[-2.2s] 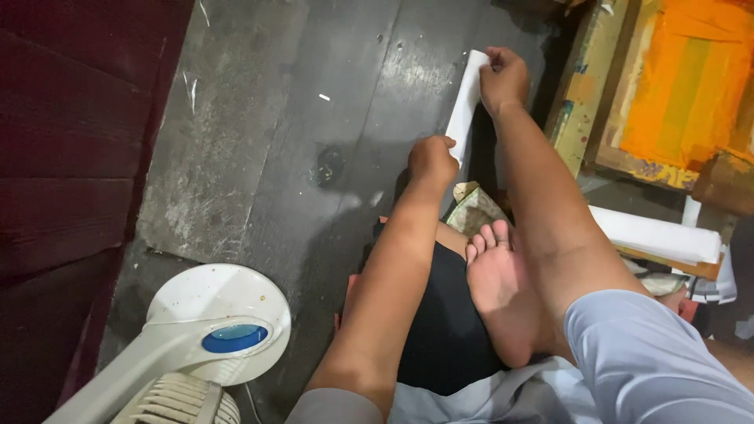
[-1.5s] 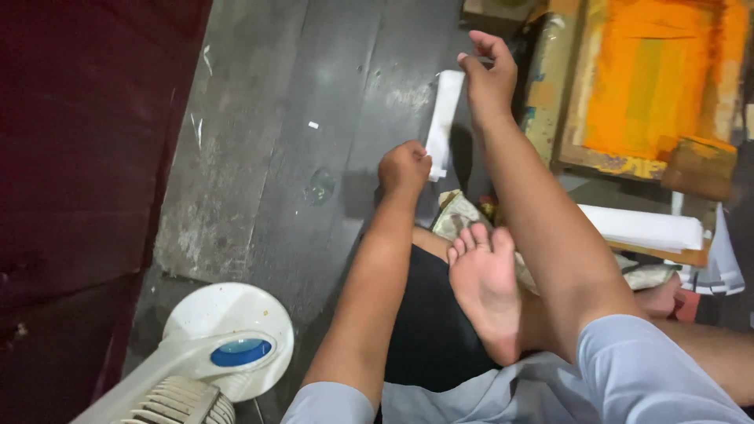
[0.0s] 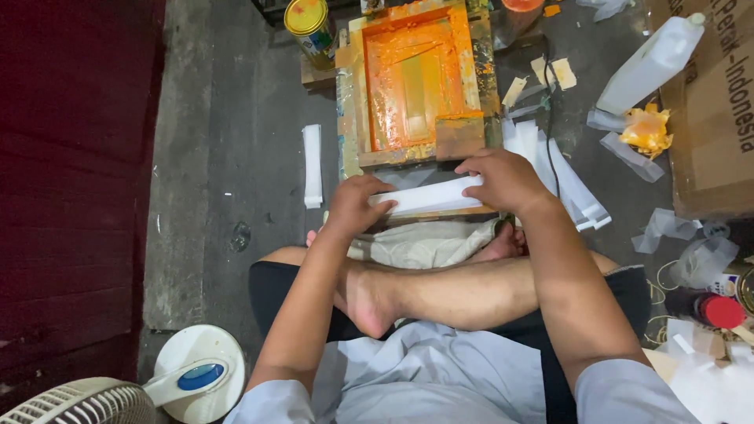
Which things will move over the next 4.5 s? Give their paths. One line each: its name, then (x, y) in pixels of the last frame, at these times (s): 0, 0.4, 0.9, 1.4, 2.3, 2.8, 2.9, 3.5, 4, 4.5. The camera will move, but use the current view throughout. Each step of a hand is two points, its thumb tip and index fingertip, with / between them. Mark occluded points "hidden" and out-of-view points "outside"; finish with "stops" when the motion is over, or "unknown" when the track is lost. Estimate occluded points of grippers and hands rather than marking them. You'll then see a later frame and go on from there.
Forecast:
translucent plastic strip: hidden hidden hidden (429, 192) (420, 153) (401, 168) (398, 168) (399, 155) (409, 161) (412, 142)
left hand: (392, 204)/(391, 189) (394, 216)/(391, 188) (389, 216)/(389, 192) (389, 214)/(388, 191) (379, 179)/(366, 152) (359, 166)/(353, 155) (356, 164)/(350, 152) (396, 168)/(402, 148) (413, 160)/(424, 150) (362, 145)/(367, 159)
right hand: (470, 194)/(464, 176) (474, 200)/(465, 174) (477, 198)/(469, 174) (477, 197)/(473, 173) (470, 170)/(473, 140) (433, 189)/(433, 156) (432, 185)/(434, 164) (441, 157)/(444, 144) (433, 163)/(435, 149) (458, 146)/(462, 129)

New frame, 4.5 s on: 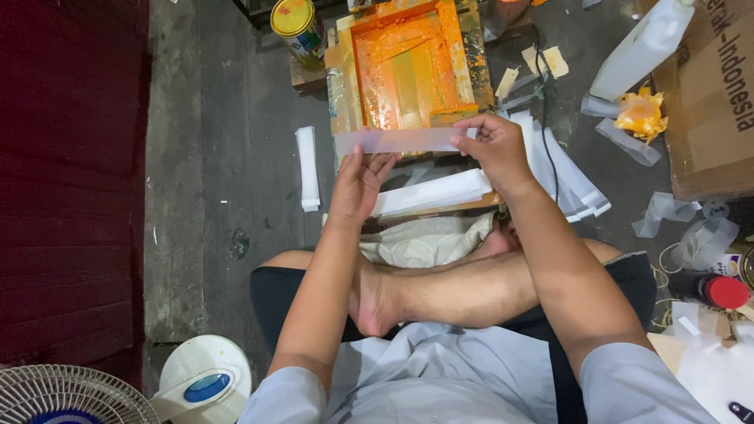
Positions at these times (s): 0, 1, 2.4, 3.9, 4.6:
translucent plastic strip: (405, 140) (419, 142) (440, 150) (417, 125) (414, 130)
left hand: (355, 146)/(362, 160) (359, 155)/(363, 149) (391, 175)/(387, 172) (368, 149)/(363, 150) (364, 151)/(361, 154)
right hand: (452, 141)/(455, 125) (460, 143)/(461, 123) (398, 166)/(403, 163) (467, 114)/(468, 109) (464, 119)/(466, 113)

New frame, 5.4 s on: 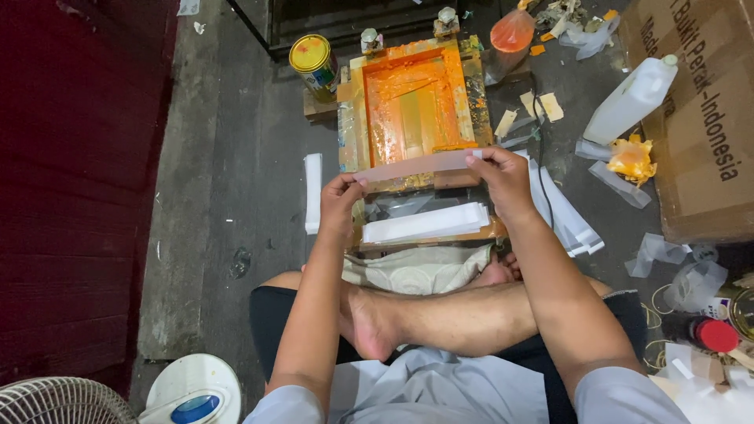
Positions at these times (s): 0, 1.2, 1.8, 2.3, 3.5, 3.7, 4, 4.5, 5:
translucent plastic strip: (417, 166) (420, 164) (418, 166) (410, 166) (376, 184) (382, 176) (395, 165) (417, 160) (419, 160)
left hand: (367, 182)/(362, 180) (365, 179)/(363, 171) (365, 176)/(358, 156) (359, 182)/(372, 148) (409, 187)/(405, 171) (395, 177)/(399, 167) (365, 164)/(379, 177) (364, 171)/(369, 169) (366, 171)/(371, 170)
right hand: (464, 159)/(467, 153) (469, 156)/(470, 149) (468, 160)/(470, 152) (461, 162)/(463, 154) (419, 185)/(423, 173) (428, 180)/(431, 169) (445, 169)/(451, 158) (467, 156)/(471, 147) (465, 155)/(465, 145)

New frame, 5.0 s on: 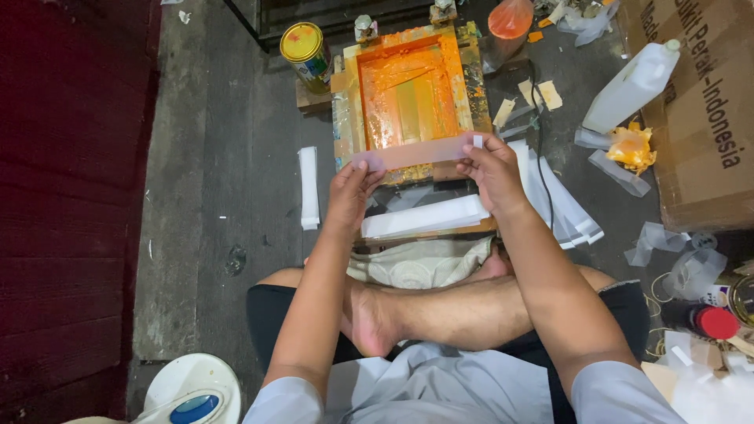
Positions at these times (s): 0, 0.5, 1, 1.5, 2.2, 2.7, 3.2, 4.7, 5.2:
translucent plastic strip: (417, 153) (420, 166) (429, 154) (454, 170) (435, 153) (421, 149) (421, 149) (410, 168) (394, 184)
left hand: (363, 165)/(368, 163) (369, 167)/(375, 164) (370, 165)/(378, 165) (401, 184)/(408, 186) (381, 170)/(389, 170) (368, 167)/(371, 173) (369, 166)/(372, 174) (352, 158)/(359, 160) (355, 155)/(362, 157)
right hand: (465, 147)/(465, 137) (461, 151)/(452, 138) (455, 155)/(458, 157) (413, 183)/(416, 178) (443, 155)/(448, 160) (466, 142)/(469, 141) (466, 142)/(471, 141) (450, 182)/(444, 163) (429, 213)/(422, 209)

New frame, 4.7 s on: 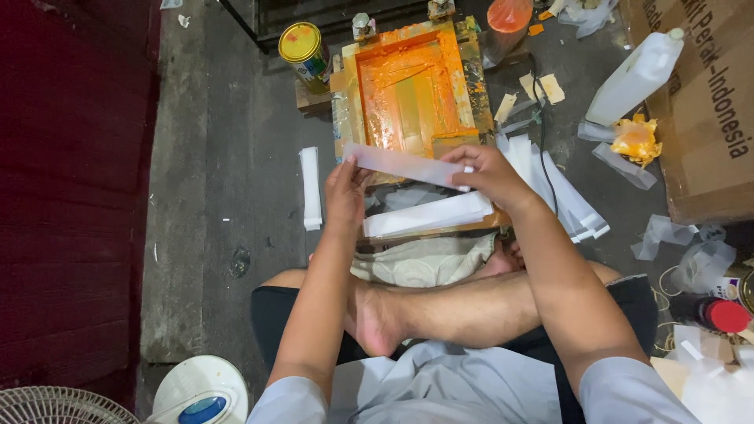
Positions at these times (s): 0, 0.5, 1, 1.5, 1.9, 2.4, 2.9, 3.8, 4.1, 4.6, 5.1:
translucent plastic strip: (409, 166) (393, 183) (389, 162) (401, 148) (392, 143) (388, 157) (391, 164) (406, 189) (408, 196) (403, 168) (409, 168)
wooden printing screen with orange ink: (409, 100) (409, 100) (409, 100) (409, 100) (409, 100) (409, 100) (414, 105) (393, 89) (396, 69) (399, 66) (386, 66)
wooden squeegee: (454, 148) (454, 148) (454, 148) (454, 148) (457, 154) (450, 159) (452, 159) (429, 125) (434, 84) (446, 75) (419, 65)
left hand: (351, 157)/(358, 160) (354, 155)/(360, 157) (400, 175)/(403, 172) (412, 180)/(415, 178) (408, 174)/(412, 174) (396, 179)/(404, 170) (396, 184)/(404, 177) (401, 217)/(411, 214) (403, 219)/(412, 216) (399, 194)/(404, 195) (409, 186)/(410, 180)
right hand: (450, 180)/(443, 160) (429, 211)/(422, 208) (409, 207)/(406, 199) (409, 199)/(411, 195) (446, 186)/(440, 152) (454, 171)/(442, 154) (459, 161)/(446, 145) (451, 117)/(453, 98) (463, 84)/(455, 55) (455, 94)/(452, 65) (435, 97)/(436, 73)

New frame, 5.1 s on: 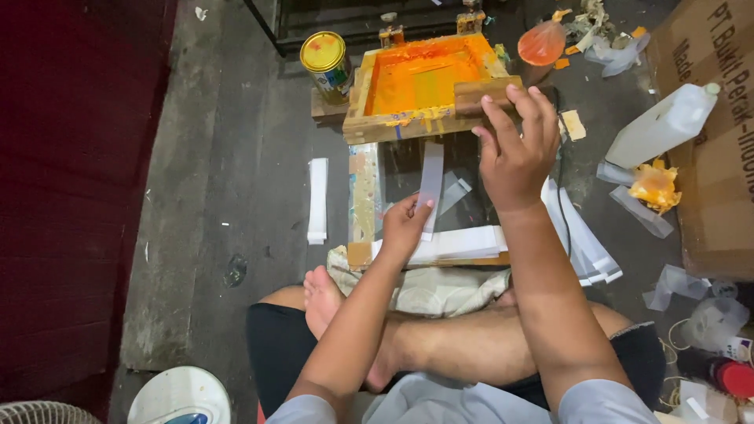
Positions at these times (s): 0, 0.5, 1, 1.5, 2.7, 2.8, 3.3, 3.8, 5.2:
translucent plastic strip: (431, 188) (431, 179) (440, 175) (437, 174) (437, 209) stops
wooden printing screen with orange ink: (429, 86) (429, 88) (429, 87) (430, 86) (431, 88) (428, 92) (433, 117) (437, 129) (427, 131)
wooden squeegee: (487, 95) (487, 98) (488, 97) (489, 97) (487, 101) (484, 106) (487, 160) (481, 183) (426, 102)
left hand: (429, 206)/(429, 199) (437, 221)/(414, 188) (434, 225)/(423, 194) (431, 221)/(430, 207) (436, 215)/(434, 193) (427, 213)/(415, 186) (411, 210)/(363, 151) (416, 215)/(376, 158) (410, 205)/(380, 165)
right hand: (472, 121)/(479, 99) (474, 124)/(481, 102) (473, 124)/(481, 101) (482, 125)/(487, 101) (480, 130)/(483, 105) (475, 135)/(484, 104) (478, 187)/(470, 139) (471, 209)/(457, 162) (433, 114)/(402, 88)

